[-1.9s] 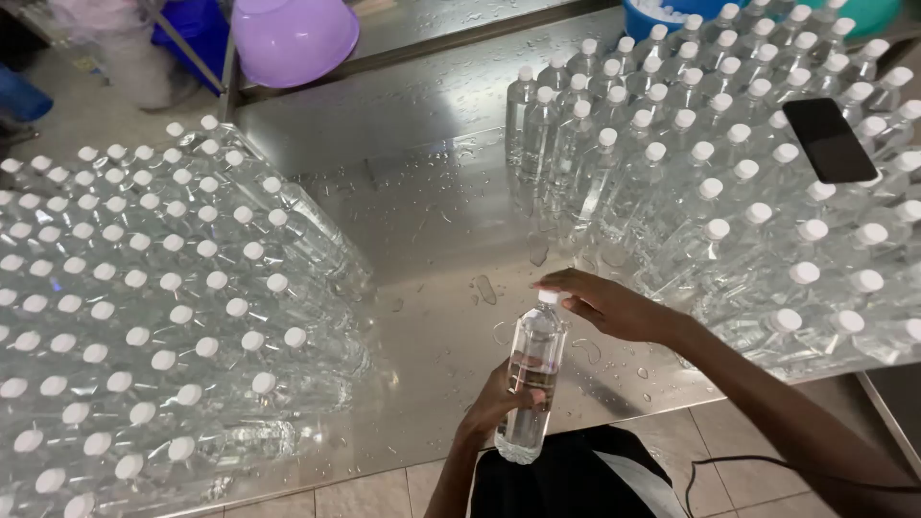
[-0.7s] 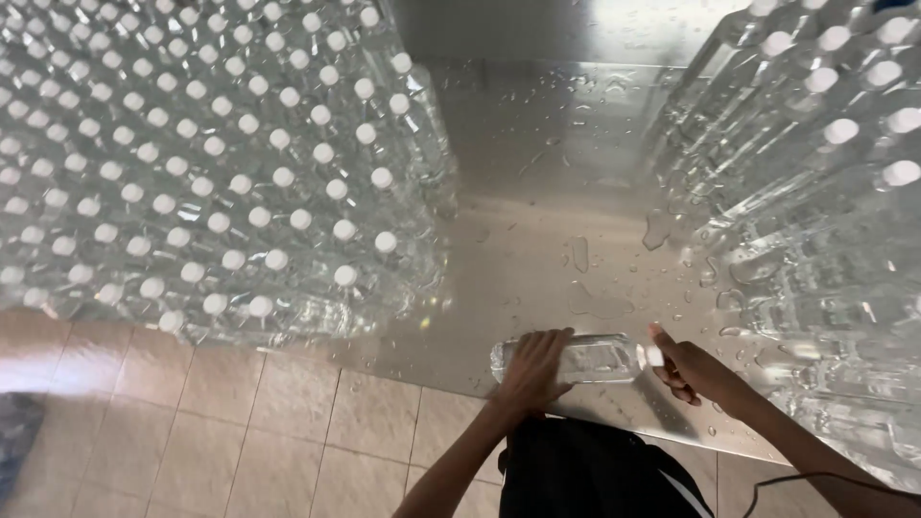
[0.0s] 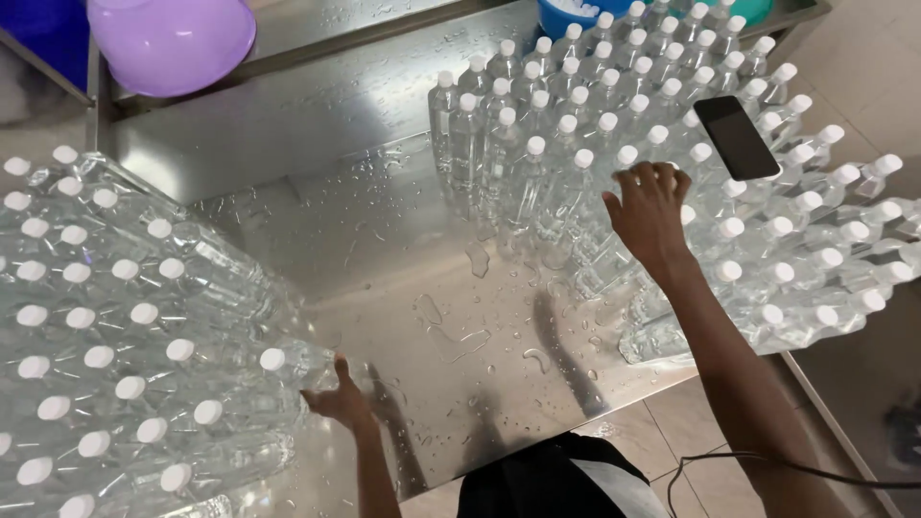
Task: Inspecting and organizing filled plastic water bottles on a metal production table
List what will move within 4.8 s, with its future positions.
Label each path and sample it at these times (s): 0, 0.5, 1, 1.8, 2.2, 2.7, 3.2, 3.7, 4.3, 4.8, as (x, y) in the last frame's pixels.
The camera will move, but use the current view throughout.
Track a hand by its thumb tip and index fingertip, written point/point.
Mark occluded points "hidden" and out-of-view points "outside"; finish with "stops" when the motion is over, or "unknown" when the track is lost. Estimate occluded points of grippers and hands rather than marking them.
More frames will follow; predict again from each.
clear water bottle with white cap: hidden (537, 265) (510, 373) (500, 373) (511, 401) (497, 465) outside (461, 455) (311, 425) (295, 404)
clear water bottle with white cap: (570, 206) (570, 206) (570, 206) (570, 206) (570, 206) (570, 206) (570, 206) (570, 206) (570, 206) (514, 201)
left hand: (340, 356)/(298, 393) (403, 367)/(400, 361) (511, 380)/(504, 354) (501, 377)/(494, 358) (513, 422)/(502, 373) (500, 488)/(518, 419) outside/(515, 502) (498, 471)/(474, 412) (352, 404)/(285, 446) (335, 382)/(277, 449)
right hand: (607, 195)/(616, 179) (532, 231)/(545, 217) (518, 277)/(511, 277) (538, 329)/(532, 330) (520, 324)/(488, 310) (528, 362)/(563, 370) (559, 477)/(540, 435) (519, 342)/(538, 367) (512, 213)/(524, 203) (514, 169)/(523, 165)

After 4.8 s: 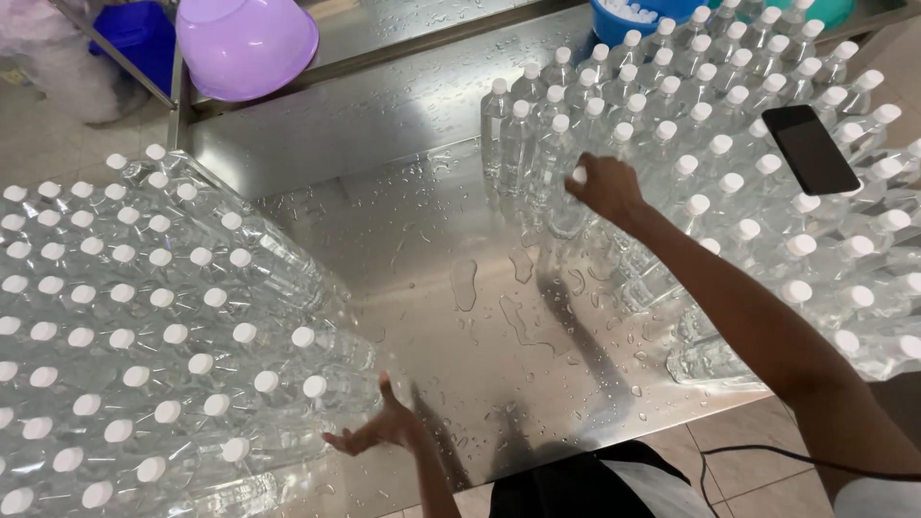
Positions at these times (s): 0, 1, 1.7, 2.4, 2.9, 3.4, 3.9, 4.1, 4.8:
clear water bottle with white cap: (568, 210) (516, 386) (527, 410) (525, 452) (522, 445) (359, 442) (348, 402) stops
clear water bottle with white cap: (548, 163) (548, 163) (548, 163) (548, 163) (548, 163) (548, 163) (546, 162) (539, 229) (522, 422)
left hand: (380, 377)/(324, 435) (526, 377)/(525, 364) (538, 429)/(536, 383) (458, 473)/(552, 426) (540, 469)/(522, 406) (394, 426)/(344, 449) (377, 384)/(304, 427) (438, 397)/(372, 422) (526, 457)/(544, 405)
right hand: (567, 179)/(576, 174) (576, 333)/(574, 330) (551, 330)/(527, 314) (562, 381)/(571, 357) (572, 359)/(608, 378) (567, 245)/(579, 250) (541, 137)/(550, 126) (535, 195)/(538, 180) (571, 366)/(555, 342)

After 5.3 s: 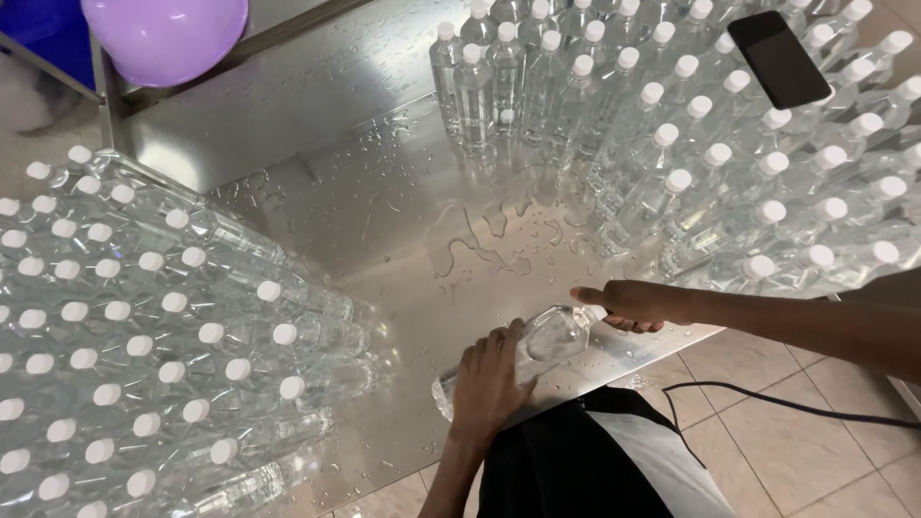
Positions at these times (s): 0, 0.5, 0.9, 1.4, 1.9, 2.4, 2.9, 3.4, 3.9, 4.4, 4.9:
clear water bottle with white cap: (521, 357) (518, 397) (511, 442) (513, 380) (407, 366) (365, 341) (346, 311) stops
clear water bottle with white cap: (475, 101) (475, 101) (475, 101) (475, 101) (475, 101) (475, 101) (478, 151) (487, 323) (478, 349) (481, 350) (480, 376)
left hand: (537, 378)/(519, 323) (530, 441)/(528, 369) (505, 461)/(548, 411) (537, 402)/(510, 345) (449, 353)/(389, 352) (388, 341)/(389, 336) (423, 308)/(398, 312) (504, 335)/(510, 316) (489, 342)/(498, 324) (495, 361)/(503, 323) (497, 404)/(521, 347)
right hand: (570, 291)/(625, 308) (580, 356)/(559, 327) (582, 400)/(569, 359) (566, 305)/(588, 323) (391, 361)/(397, 340) (433, 118)/(434, 98) (456, 108)/(460, 85) (465, 257)/(470, 244) (516, 272)/(516, 262) (504, 271)/(470, 263) (517, 310)/(526, 285)

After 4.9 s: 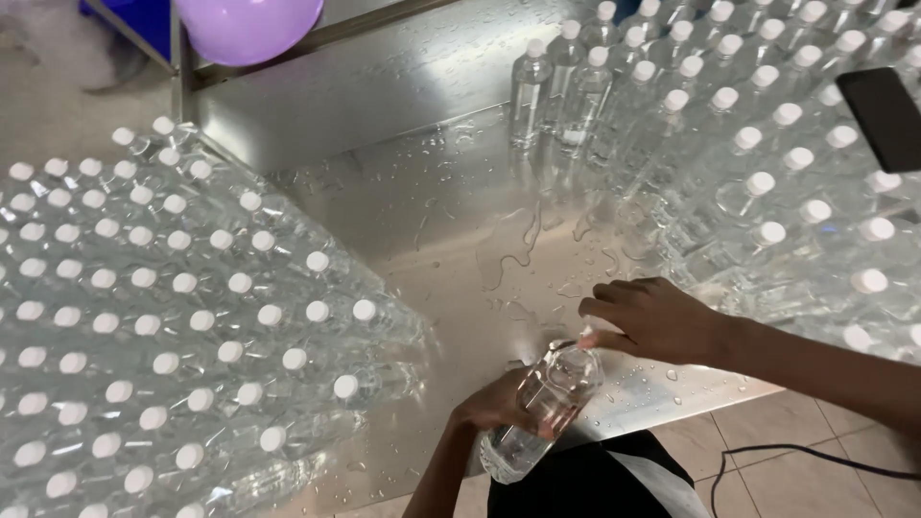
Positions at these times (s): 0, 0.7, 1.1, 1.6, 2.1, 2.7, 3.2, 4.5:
clear water bottle with white cap: (541, 407) (524, 385) (501, 353) (412, 357) (396, 340) stops
clear water bottle with white cap: (528, 95) (528, 95) (528, 95) (528, 95) (526, 100) (521, 333) (530, 351) (520, 411)
left hand: (552, 437)/(576, 379) (543, 397)/(545, 359) (529, 376)/(501, 326) (435, 356)/(429, 361) (435, 355)/(433, 350) (532, 344)/(547, 303) (541, 341)/(545, 321) (501, 436)/(551, 413)
right hand: (584, 343)/(592, 318) (570, 272)/(610, 306) (535, 294)/(537, 296) (406, 302)/(397, 284) (512, 65)/(529, 55) (514, 250)/(521, 252) (574, 271)/(568, 268) (579, 373)/(578, 361)

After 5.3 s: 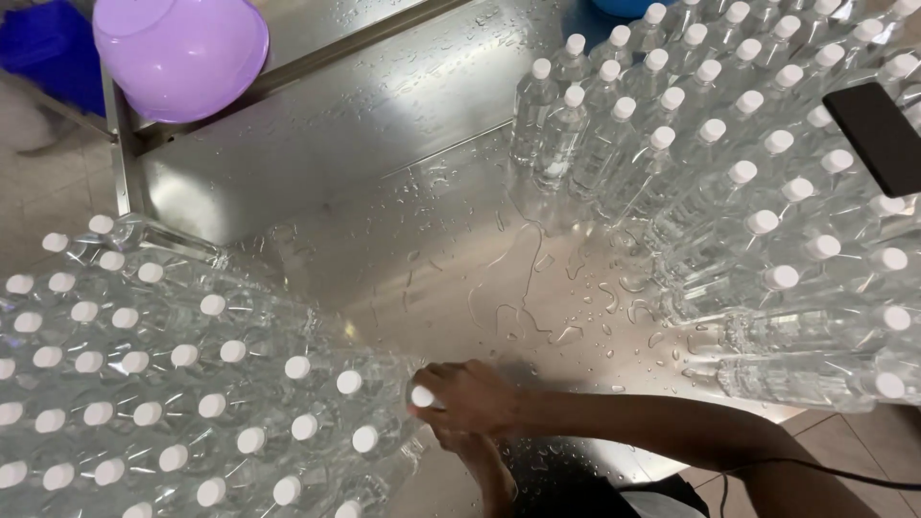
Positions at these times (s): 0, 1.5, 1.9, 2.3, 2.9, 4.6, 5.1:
clear water bottle with white cap: (443, 410) (406, 347) stops
clear water bottle with white cap: (561, 141) (550, 417) (558, 451) (541, 505) (546, 428) hidden (427, 373)
left hand: (476, 390)/(453, 378) (547, 470)/(557, 393) (579, 511)/(570, 419) outside/(576, 473) (568, 476)/(528, 394) unknown
right hand: (413, 406)/(416, 397) (598, 368)/(574, 333) (595, 371)/(678, 403) (633, 472)/(611, 462) (589, 355)/(611, 363) (531, 183)/(512, 172) outside

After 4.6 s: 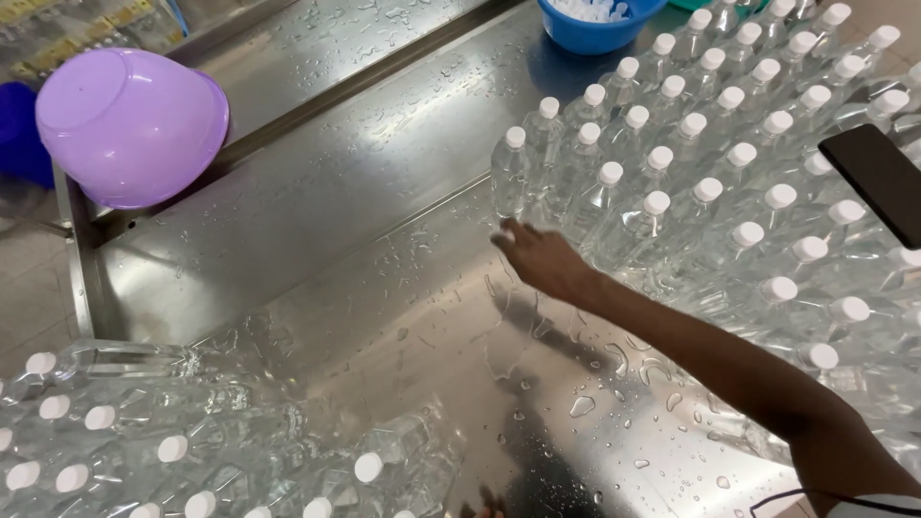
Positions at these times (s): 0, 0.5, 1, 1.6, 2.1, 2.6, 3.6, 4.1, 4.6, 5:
clear water bottle with white cap: (509, 177) (509, 177) (511, 251) outside (566, 517) outside outside outside (435, 483) (434, 455)
clear water bottle with white cap: (630, 239) (630, 239) (630, 239) (630, 239) (630, 239) (630, 239) (630, 239) (630, 239) (630, 239) (602, 314)
right hand: (521, 252)/(499, 242) (549, 19)/(536, 18) (502, 219)/(503, 197) (573, 458)/(559, 430) (609, 444)/(597, 418) (597, 457)/(555, 453) (620, 464)/(647, 490) outside (633, 208)/(673, 175) (604, 285)/(615, 265)

